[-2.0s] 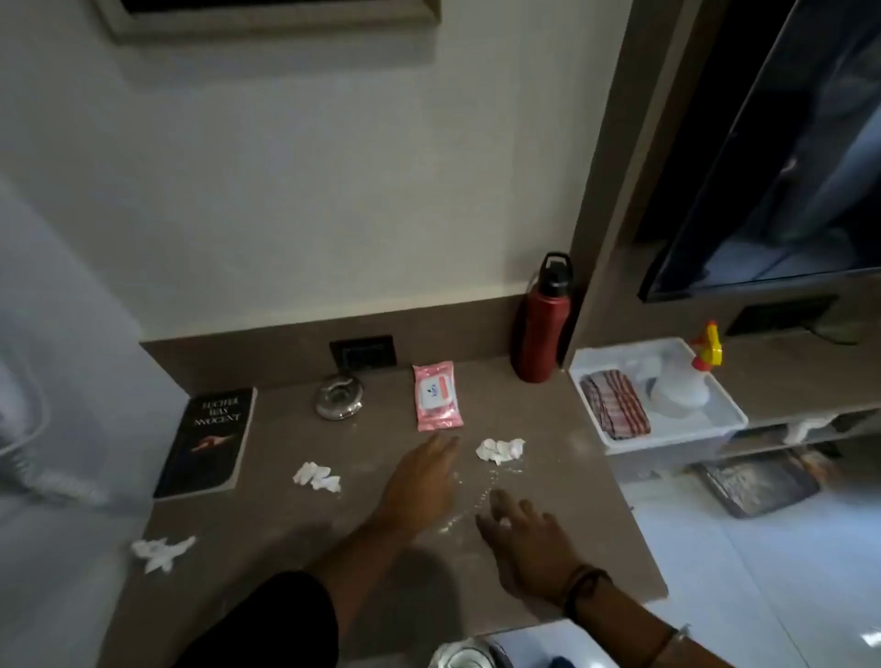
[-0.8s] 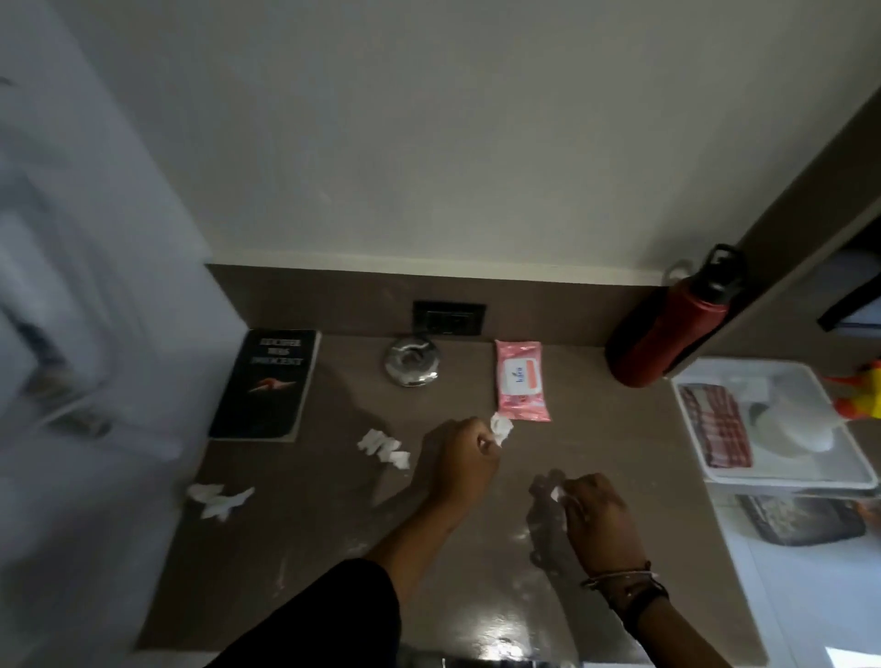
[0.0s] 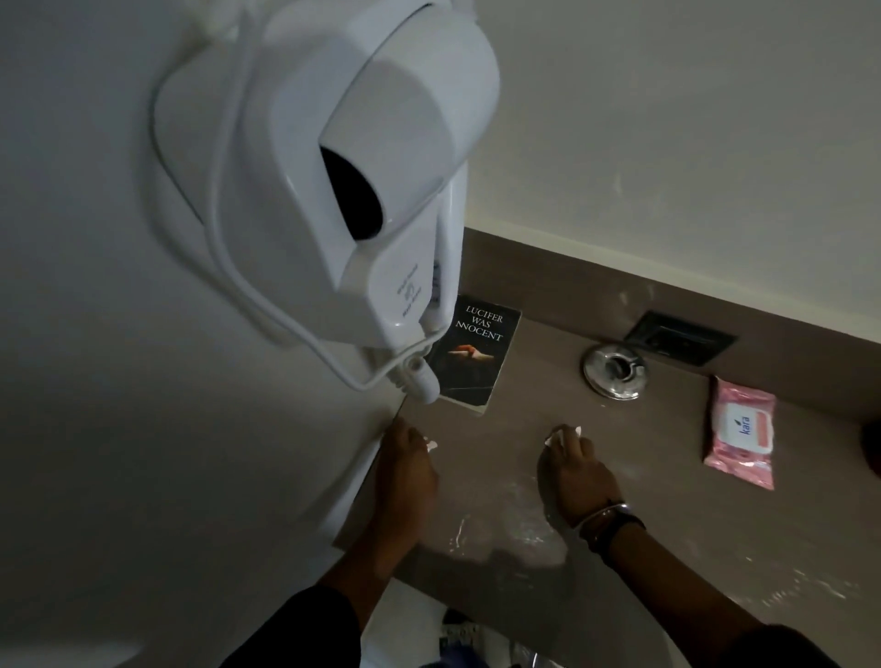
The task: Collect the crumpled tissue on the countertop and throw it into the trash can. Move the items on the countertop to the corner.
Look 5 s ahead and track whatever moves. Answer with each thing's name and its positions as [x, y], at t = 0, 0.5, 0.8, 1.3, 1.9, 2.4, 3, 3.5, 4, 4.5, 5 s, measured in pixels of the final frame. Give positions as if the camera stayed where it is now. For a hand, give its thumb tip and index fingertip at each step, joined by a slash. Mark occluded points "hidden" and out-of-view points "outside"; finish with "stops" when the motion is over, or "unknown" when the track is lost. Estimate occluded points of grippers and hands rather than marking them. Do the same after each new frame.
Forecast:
crumpled white tissue: [429, 445] [434, 458] [576, 602] outside hidden hidden hidden hidden hidden hidden hidden
crumpled white tissue: [560, 435] [568, 463] [637, 611] outside hidden hidden hidden hidden hidden hidden hidden
crumpled white tissue: [451, 489] [502, 544] [539, 584] hidden hidden hidden hidden hidden hidden hidden hidden
round steel ashtray: [614, 372] [614, 372] [614, 372] [614, 372] [614, 372] [614, 372] [629, 370] [497, 368] [462, 364] [456, 369] [456, 369]
pink wet wipes pack: [742, 431] [742, 431] [742, 431] [742, 431] [742, 431] [742, 431] [737, 416] [565, 342] [481, 320] stops
red water bottle with black cap: [873, 445] [873, 445] [873, 445] [873, 445] [873, 445] [873, 445] [873, 445] [873, 445] [873, 445] [873, 445] outside
left hand: [418, 450]/[408, 422] [430, 482]/[428, 468] [555, 603]/[570, 590] outside outside [705, 542]/[676, 498] [650, 401]/[608, 344] [537, 390]/[479, 360] [493, 385]/[445, 360] [608, 420]/[568, 388] [616, 423]/[570, 399]
right hand: [557, 475]/[561, 455] [572, 473]/[566, 456] [671, 651]/[638, 620] outside outside [771, 582]/[785, 554] [711, 439]/[746, 422] [586, 376]/[590, 329] [499, 338]/[504, 309] outside [863, 404]/outside

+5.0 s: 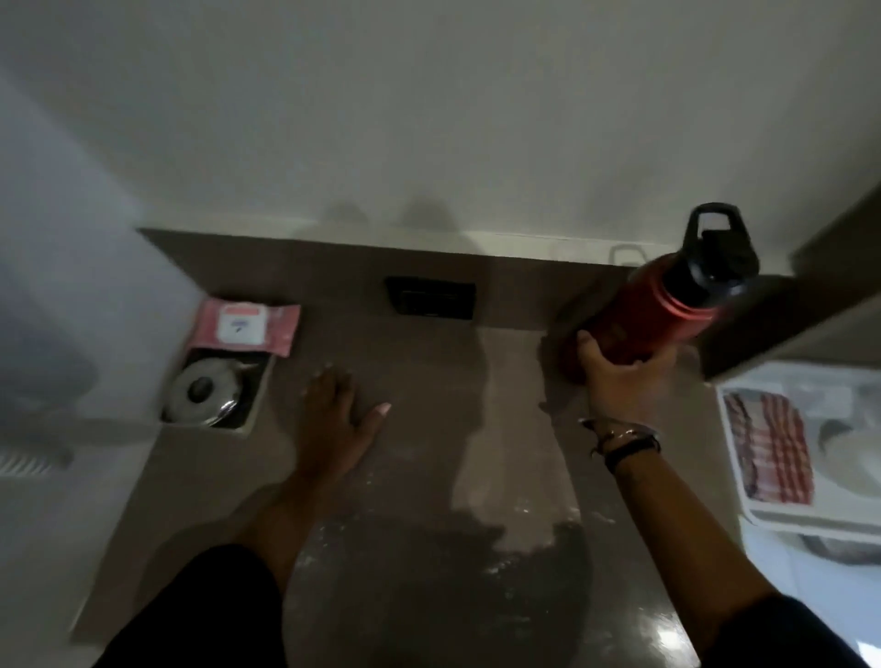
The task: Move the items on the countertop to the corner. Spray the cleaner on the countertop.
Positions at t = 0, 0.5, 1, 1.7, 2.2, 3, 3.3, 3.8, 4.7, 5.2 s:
red water bottle with black cap: [654, 306] [327, 274] [306, 298] stops
spray bottle with yellow trigger: [856, 455] [856, 455] [856, 455] outside outside outside outside outside outside outside
left hand: [383, 407]/[350, 388] [375, 406]/[316, 366] [448, 416]/[412, 379] [654, 439]/[614, 375] [494, 425]/[484, 382] [420, 399]/[439, 383] [361, 432]/[377, 400] [338, 442]/[354, 417] [632, 475]/[595, 418] [655, 474]/[605, 399]
right hand: [584, 331]/[639, 326] [278, 325]/[319, 288] [477, 383]/[494, 371] outside outside [546, 572]/[537, 574] [309, 642]/[304, 634] [212, 635]/[234, 630] [714, 615]/[716, 617] outside

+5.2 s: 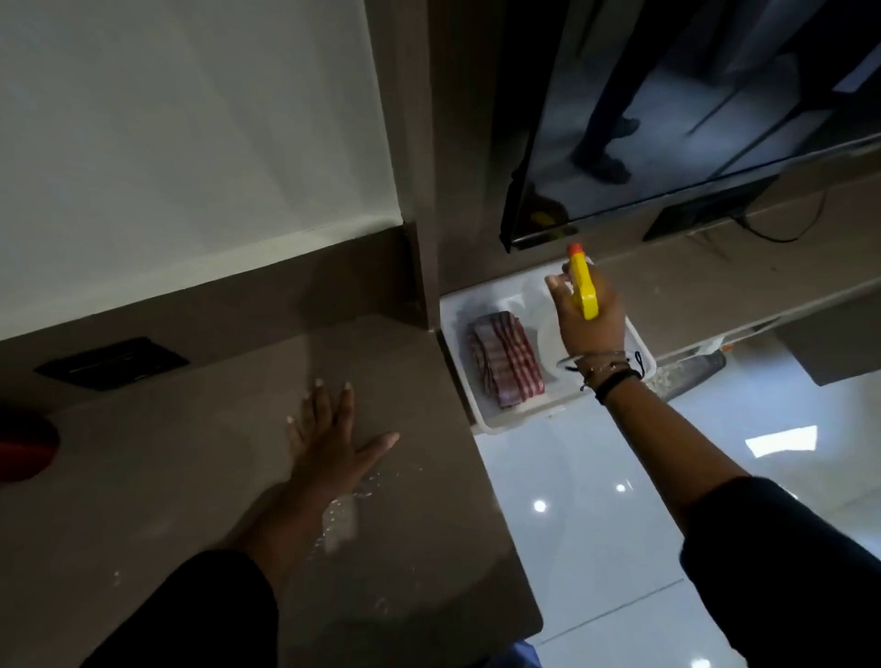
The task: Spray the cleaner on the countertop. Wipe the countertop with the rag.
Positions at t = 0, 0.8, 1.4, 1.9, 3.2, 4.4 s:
red and white checked rag: [505, 358] [497, 355] [503, 474] [341, 605] outside [190, 511]
left hand: [393, 433]/[344, 382] [395, 432]/[345, 380] [305, 443]/[290, 396] [264, 463]/[268, 410] [250, 457]/[271, 407] [56, 536]/[81, 483]
right hand: [550, 280]/[559, 272] [498, 348]/[521, 342] [499, 513]/[501, 499] [251, 608]/[351, 548] outside/[258, 639] [129, 554]/[173, 483]

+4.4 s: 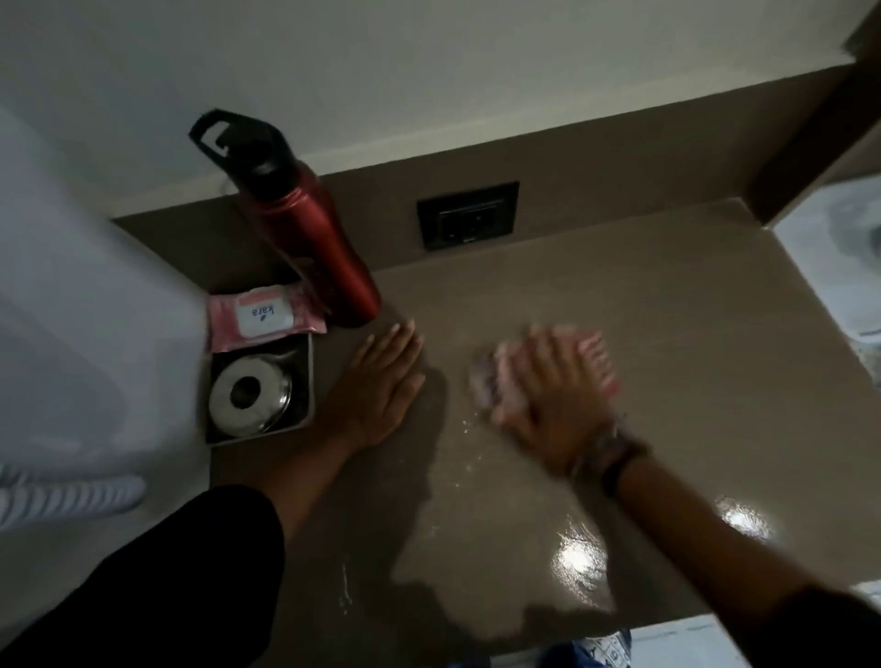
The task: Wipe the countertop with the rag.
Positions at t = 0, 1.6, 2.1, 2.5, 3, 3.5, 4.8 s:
red and white checked rag: [544, 372] [689, 431] [557, 595] [699, 529] [861, 455] [488, 531] outside
left hand: [417, 375]/[418, 336] [353, 435]/[349, 392] [321, 545]/[300, 502] unknown
right hand: [502, 399]/[514, 345] [645, 439]/[678, 401] [526, 654]/[524, 563] unknown

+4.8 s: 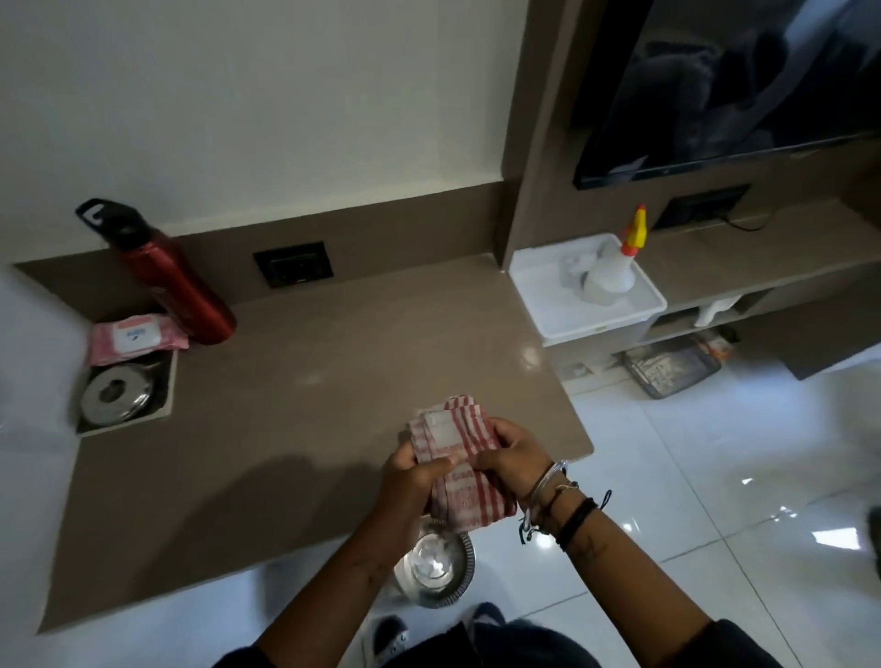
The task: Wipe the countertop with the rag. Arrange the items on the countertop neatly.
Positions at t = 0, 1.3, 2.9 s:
red and white checked rag: [460, 461] [531, 268] hidden
left hand: [458, 460]/[453, 437] [319, 359]/[308, 367] [152, 388]/[111, 383]
right hand: [472, 462]/[464, 433] [435, 303]/[431, 298] [258, 310]/[261, 282]

